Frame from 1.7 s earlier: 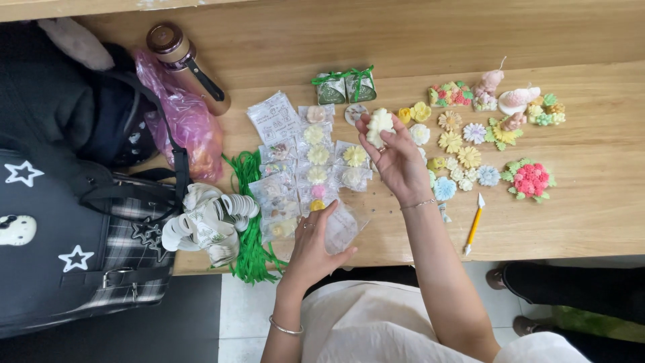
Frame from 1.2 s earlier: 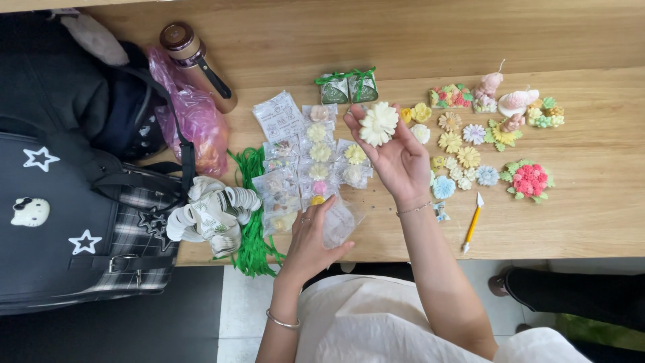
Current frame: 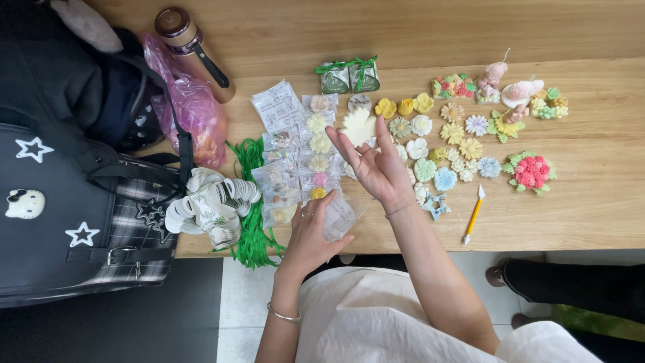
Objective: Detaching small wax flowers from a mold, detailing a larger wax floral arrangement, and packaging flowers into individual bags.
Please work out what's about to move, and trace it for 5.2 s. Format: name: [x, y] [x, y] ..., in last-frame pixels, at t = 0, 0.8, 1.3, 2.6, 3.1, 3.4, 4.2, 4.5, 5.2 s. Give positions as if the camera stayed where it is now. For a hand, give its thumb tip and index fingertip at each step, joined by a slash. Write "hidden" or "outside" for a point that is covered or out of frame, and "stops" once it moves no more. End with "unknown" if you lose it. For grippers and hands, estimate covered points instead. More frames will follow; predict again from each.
cream wax flower: [358, 127] [357, 131] [364, 138] [343, 188] [341, 199] [339, 192] [332, 195] [327, 194] [334, 191]
printed clear plastic bag: [340, 216] [339, 216] [339, 216] [338, 202] [344, 204] [344, 194] [346, 197] [335, 189] [342, 180]
left hand: [352, 239]/[331, 191] [352, 239]/[332, 191] [352, 239]/[333, 191] [348, 224]/[315, 165] [346, 229]/[329, 169] [357, 224]/[313, 158] [348, 202]/[336, 178] [331, 187]/[323, 171] [309, 181]/[313, 165]
right hand: [386, 117]/[338, 125] [380, 129]/[363, 125] [345, 157]/[374, 122] [357, 205]/[335, 167] [360, 205]/[340, 178] [358, 201]/[348, 177] [353, 201]/[349, 185] [361, 188]/[352, 175] [362, 176]/[360, 161]

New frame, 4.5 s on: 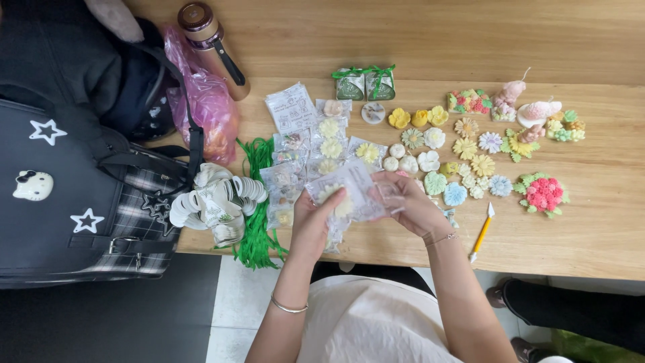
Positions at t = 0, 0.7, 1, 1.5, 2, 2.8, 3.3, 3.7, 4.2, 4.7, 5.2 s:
cream wax flower: [338, 201] [345, 198] [350, 208] [360, 208] [358, 199] [362, 166] [356, 130] [364, 138] [373, 117] [384, 114] [377, 107]
printed clear plastic bag: [346, 196] [353, 188] [356, 199] [362, 200] [359, 190] [364, 162] [357, 130] [368, 138] [374, 117] [386, 114] [377, 107]
round white wax disc with dried petals: [373, 113] [373, 113] [373, 113] [373, 113] [373, 113] [373, 113] [373, 113] [382, 115] [408, 111] [395, 180] [399, 198]
left hand: [342, 193]/[334, 177] [321, 186]/[326, 170] [342, 189]/[338, 195] [371, 225]/[356, 173] [361, 206]/[354, 182] [360, 166]/[345, 148] [358, 141]/[339, 118] [369, 150]/[358, 131] [376, 129]/[365, 106] [375, 119]/[375, 101] [381, 193]/[390, 158]
right hand: [372, 197]/[364, 183] [374, 185]/[373, 170] [372, 193]/[391, 145] [381, 182]/[371, 181] [387, 181]/[385, 186] [373, 177]/[377, 162] [400, 120]/[405, 120] [374, 129]/[391, 107] [401, 122]/[423, 109] [386, 193]/[406, 175] [393, 214]/[409, 194]

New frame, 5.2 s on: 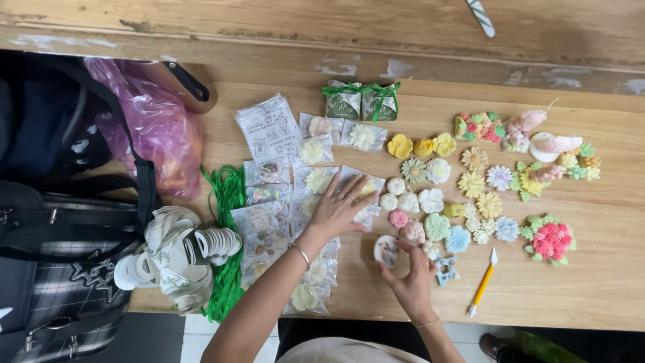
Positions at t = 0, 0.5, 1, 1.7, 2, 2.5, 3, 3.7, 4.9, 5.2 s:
round white wax disc with dried petals: [386, 250] [381, 251] [371, 254] [370, 258] [376, 274] [376, 274] [376, 274] [376, 274] [376, 274] [370, 259]
printed clear plastic bag: hidden hidden [267, 123] [288, 153] [357, 253] [360, 257] [353, 321] [366, 307] [331, 307] [334, 324]
bagged yellow wax daisy: [364, 187] [364, 162] [363, 169] stops
bagged white wax flower: [365, 215] [368, 187] [361, 196] stops
left hand: [366, 234]/[377, 194] [370, 202]/[379, 163] [302, 160]/[293, 125] [291, 159]/[295, 155] [348, 247]/[363, 240] [322, 264]/[314, 242] [350, 284]/[345, 278] [372, 301]/[376, 284] [339, 335]/[324, 269] [341, 346]/[330, 282]
right hand: [378, 267]/[398, 245] [374, 266]/[391, 246] [365, 268]/[379, 245] [364, 262]/[375, 242] [378, 252]/[380, 227] [417, 254]/[400, 256] [374, 302]/[375, 296] [349, 313]/[358, 287] [382, 253]/[390, 232] [353, 263]/[378, 225]

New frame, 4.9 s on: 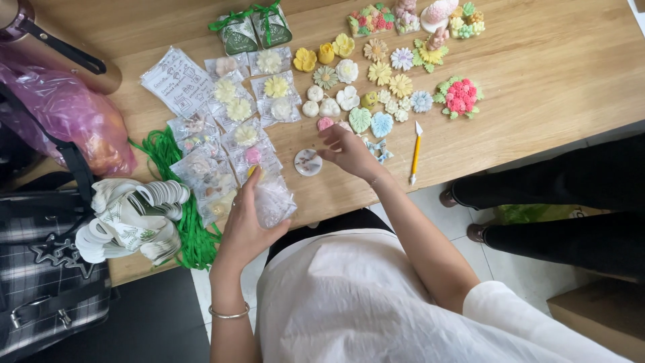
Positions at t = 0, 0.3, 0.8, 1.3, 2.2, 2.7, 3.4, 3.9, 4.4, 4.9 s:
round white wax disc with dried petals: [308, 162] [309, 163] [313, 148] [311, 118] [311, 119] [324, 156] [311, 149] [308, 146] [304, 147] [316, 138]
printed clear plastic bag: [273, 200] [277, 209] [280, 210] stops
left hand: [288, 222]/[254, 167] [291, 228]/[261, 173] [295, 230]/[264, 177] stops
right hand: [318, 155]/[321, 137] [303, 182]/[315, 141] [305, 165]/[317, 130] [322, 129]/[321, 98] [342, 118]/[322, 95] [319, 131]/[303, 133] [336, 130]/[297, 117] [333, 119]/[304, 126] [324, 125]/[291, 147] [341, 114]/[305, 128]

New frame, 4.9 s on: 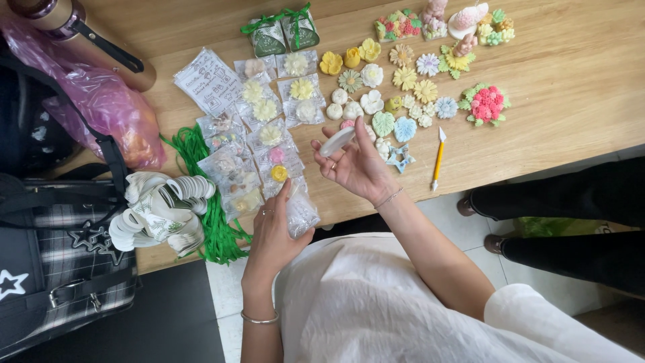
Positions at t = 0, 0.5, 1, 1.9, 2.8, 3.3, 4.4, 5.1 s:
round white wax disc with dried petals: [338, 141] [341, 142] [334, 148] [328, 177] [319, 179] [329, 170] [336, 183] [325, 175]
printed clear plastic bag: [301, 210] [301, 211] [298, 201] [321, 186] [317, 180] [327, 171] [331, 175] [324, 175]
left hand: [312, 230]/[285, 178] [313, 231]/[286, 178] [317, 219]/[265, 166] [322, 216]/[293, 148] [334, 197]/[282, 144] [317, 184]/[302, 169] [319, 189]/[296, 158] [322, 179]/[306, 166]
right hand: [362, 119]/[326, 132] [355, 120]/[323, 123] [353, 123]/[323, 122] [336, 153]/[330, 155] [340, 162]/[328, 156] [353, 152]/[353, 166] [352, 166]/[344, 165] [351, 157]/[349, 155]

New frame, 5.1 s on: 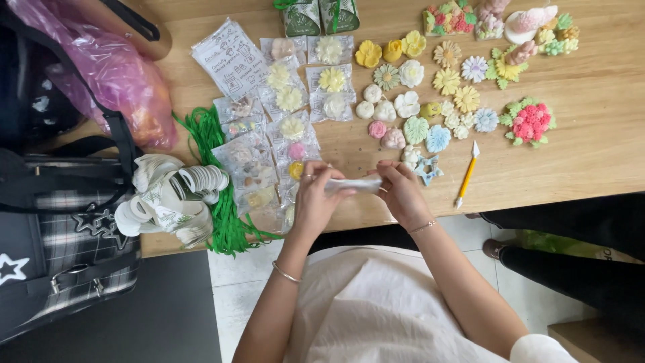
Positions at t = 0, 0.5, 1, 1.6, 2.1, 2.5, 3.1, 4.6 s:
round white wax disc with dried petals: [355, 185] [333, 122] [337, 110] [325, 119] stops
printed clear plastic bag: [354, 185] [332, 123] [337, 111] [323, 119] stops
yellow sculpting tool: [468, 175] [468, 175] [465, 168] [524, 170] [553, 147] [554, 149] [552, 150] [458, 104]
pink wax rose arrangement with green leaves: [529, 121] [529, 121] [529, 121] [529, 121] [519, 123] [520, 120] [525, 124] [396, 120]
left hand: [353, 191]/[339, 177] [336, 122]/[318, 107] [346, 120]/[320, 79] [453, 107]/[444, 94] [516, 108]/[492, 86] [523, 101]/[493, 84] [528, 113]/[502, 93] [373, 127]/[382, 113]
right hand: [384, 167]/[381, 163] [418, 163]/[416, 158] [473, 153]/[480, 158] [519, 157]/[525, 161] [546, 133]/[554, 134] [546, 129]/[555, 133] [550, 128]/[554, 133] [419, 101]/[436, 92]

